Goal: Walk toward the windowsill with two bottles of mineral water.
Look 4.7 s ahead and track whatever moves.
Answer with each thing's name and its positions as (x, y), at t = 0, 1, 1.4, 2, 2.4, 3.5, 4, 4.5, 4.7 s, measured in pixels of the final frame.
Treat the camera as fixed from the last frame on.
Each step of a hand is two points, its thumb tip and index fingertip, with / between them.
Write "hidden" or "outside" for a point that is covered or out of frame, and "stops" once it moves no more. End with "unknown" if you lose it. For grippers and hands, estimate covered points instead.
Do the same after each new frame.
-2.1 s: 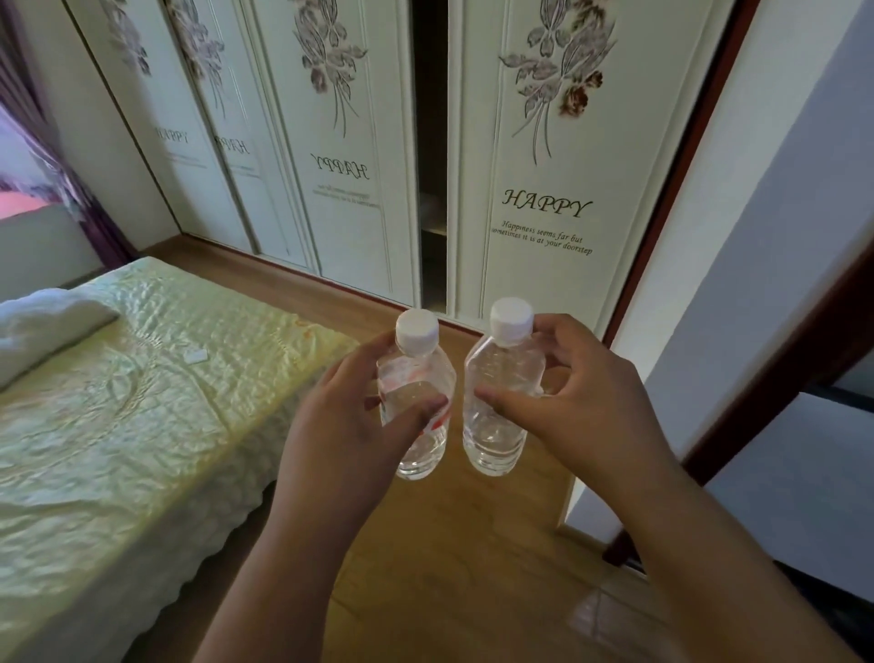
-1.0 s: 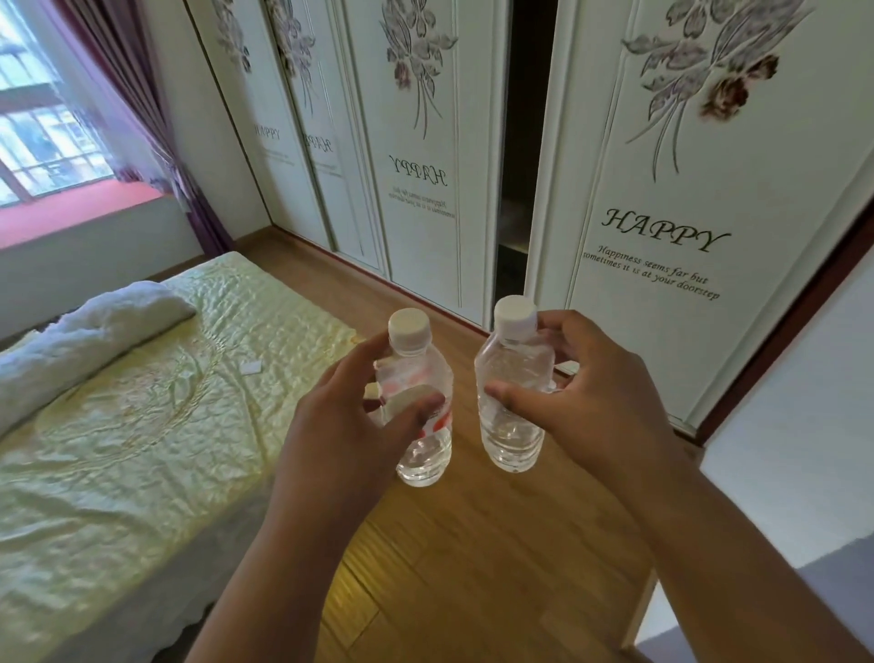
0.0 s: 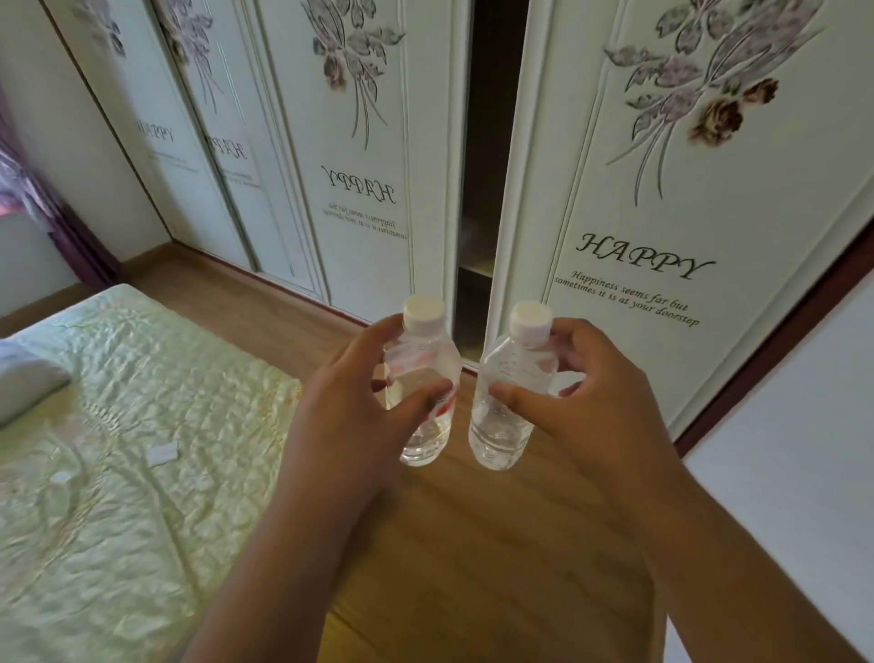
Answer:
clear water bottle with white cap and red-marked label: (423, 383) (408, 218) (414, 194) (361, 153) (319, 148) (302, 118) (255, 109) (202, 114) (190, 116)
clear water bottle with white cap: (512, 388) (459, 217) (449, 198) (395, 151) (350, 147) (321, 116) (278, 111) (227, 113) (213, 111)
left hand: (456, 390)/(411, 311) (426, 220)/(394, 185) (430, 194)/(401, 171) (374, 152)/(354, 131) (332, 146)/(308, 128) (312, 119)/(284, 102) (266, 108)/(238, 96) (213, 112)/(184, 100) (201, 115)/(173, 101)
right hand: (493, 387)/(536, 328) (445, 218)/(461, 185) (438, 199)/(450, 172) (385, 154)/(398, 130) (340, 148)/(349, 127) (316, 114)/(310, 104) (272, 111)/(269, 96) (221, 113)/(219, 100) (207, 109)/(205, 100)

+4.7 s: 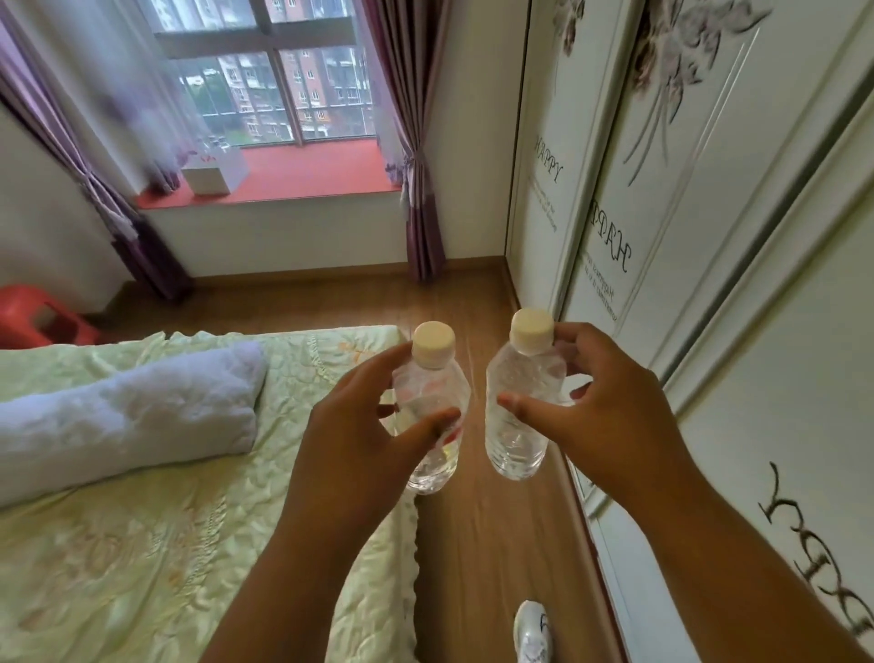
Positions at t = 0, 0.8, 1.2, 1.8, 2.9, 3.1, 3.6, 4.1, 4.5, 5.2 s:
clear water bottle with white cap and red-marked label: (432, 409) (484, 210) (461, 154) (445, 124) (465, 88) (455, 77) (423, 76) (394, 75) (385, 70) (370, 61)
clear water bottle with white cap: (523, 395) (533, 208) (506, 152) (482, 131) (493, 82) (485, 75) (449, 73) (417, 69) (405, 61) (388, 54)
left hand: (462, 420)/(423, 335) (507, 213)/(472, 169) (476, 158)/(456, 122) (456, 126)/(443, 97) (474, 90)/(460, 64) (464, 78)/(453, 55) (430, 77)/(421, 55) (402, 76)/(387, 58) (393, 70)/(373, 55) (378, 64)/(363, 47)
right hand: (498, 401)/(533, 331) (518, 206)/(534, 167) (491, 151)/(511, 120) (471, 131)/(489, 104) (484, 82)/(495, 60) (476, 75)/(489, 54) (441, 74)/(453, 55) (410, 71)/(415, 52) (400, 63)/(398, 45) (383, 57)/(383, 39)

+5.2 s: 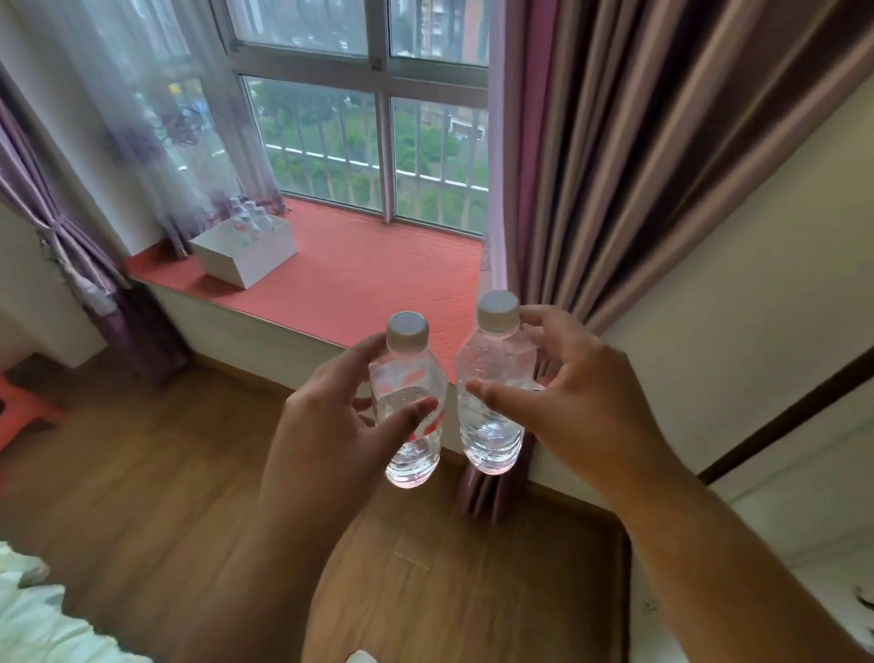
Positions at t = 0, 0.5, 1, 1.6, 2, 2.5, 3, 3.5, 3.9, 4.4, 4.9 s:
clear water bottle with white cap and red-marked label: (408, 401) (302, 281) (104, 262) (42, 232) (46, 224) outside outside outside outside (49, 102) (115, 115)
clear water bottle with white cap: (494, 384) (363, 274) (163, 239) (99, 203) (96, 200) (37, 164) outside outside (23, 113) (69, 97) (147, 117)
left hand: (436, 412)/(404, 332) (323, 290)/(302, 229) (133, 263)/(86, 217) (69, 230)/outside (69, 223)/(18, 198) (5, 177)/outside outside outside (3, 123)/outside (58, 108)/(53, 86) (121, 122)/(121, 101)
right hand: (466, 397)/(499, 308) (343, 278)/(375, 226) (150, 251)/(155, 200) (88, 214)/(76, 174) (88, 210)/(78, 175) (30, 176)/(29, 137) outside outside (15, 118)/(22, 96) (64, 103)/(75, 84) (142, 120)/(155, 106)

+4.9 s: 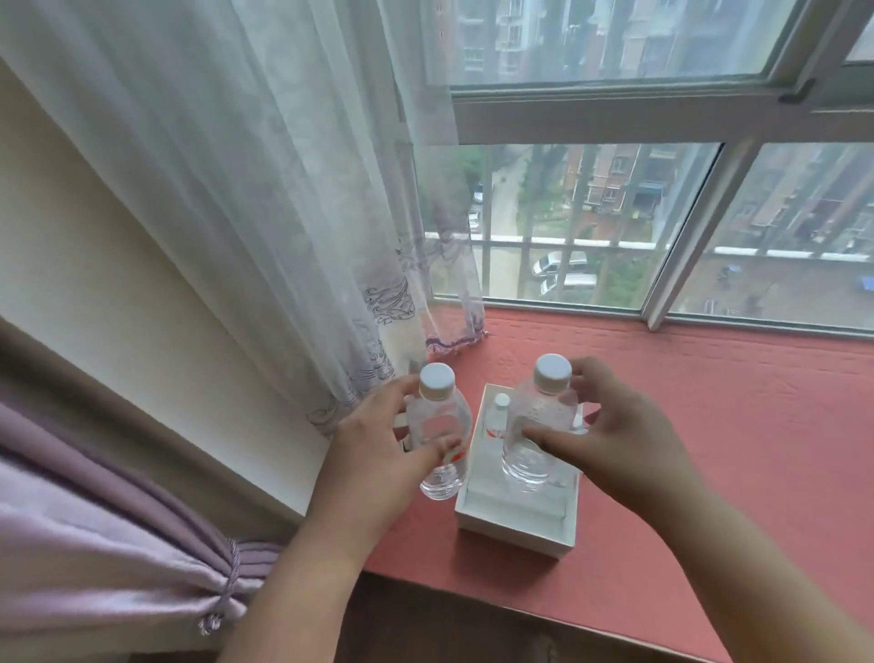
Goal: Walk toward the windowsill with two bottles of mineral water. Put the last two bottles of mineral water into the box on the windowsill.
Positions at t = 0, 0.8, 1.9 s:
clear water bottle with white cap and red-marked label: (438, 432) (499, 419) (494, 436)
clear water bottle with white cap: (539, 422) (546, 413) (531, 442)
left hand: (459, 446)/(435, 380) (511, 434)/(501, 400) (498, 441)/(495, 416)
right hand: (529, 435)/(545, 379) (538, 431)/(545, 393) (539, 445)/(531, 425)

